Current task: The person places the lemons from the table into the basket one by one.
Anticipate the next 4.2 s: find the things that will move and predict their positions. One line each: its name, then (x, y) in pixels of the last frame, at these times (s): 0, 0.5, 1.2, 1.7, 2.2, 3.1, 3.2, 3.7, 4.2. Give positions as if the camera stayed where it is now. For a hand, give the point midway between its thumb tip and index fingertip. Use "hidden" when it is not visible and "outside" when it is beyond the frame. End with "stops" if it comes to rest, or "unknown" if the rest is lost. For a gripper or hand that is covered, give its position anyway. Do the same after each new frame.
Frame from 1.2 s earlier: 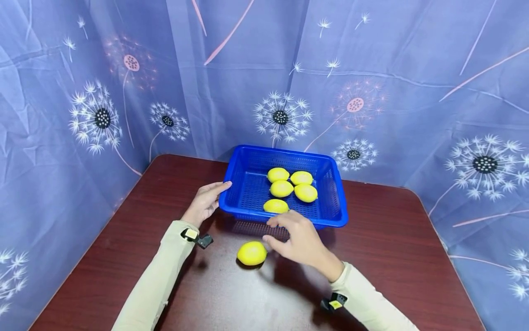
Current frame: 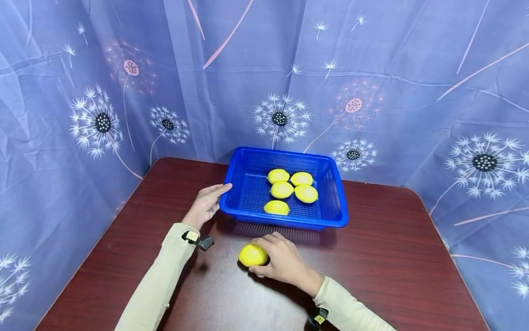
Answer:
yellow lemon: (253, 256) (253, 256) (262, 234) (269, 203) (267, 184) (257, 180) (257, 180) (259, 186) (252, 187)
right hand: (253, 257) (254, 258) (263, 236) (269, 206) (267, 185) (258, 179) (257, 180) (259, 179) (267, 177)

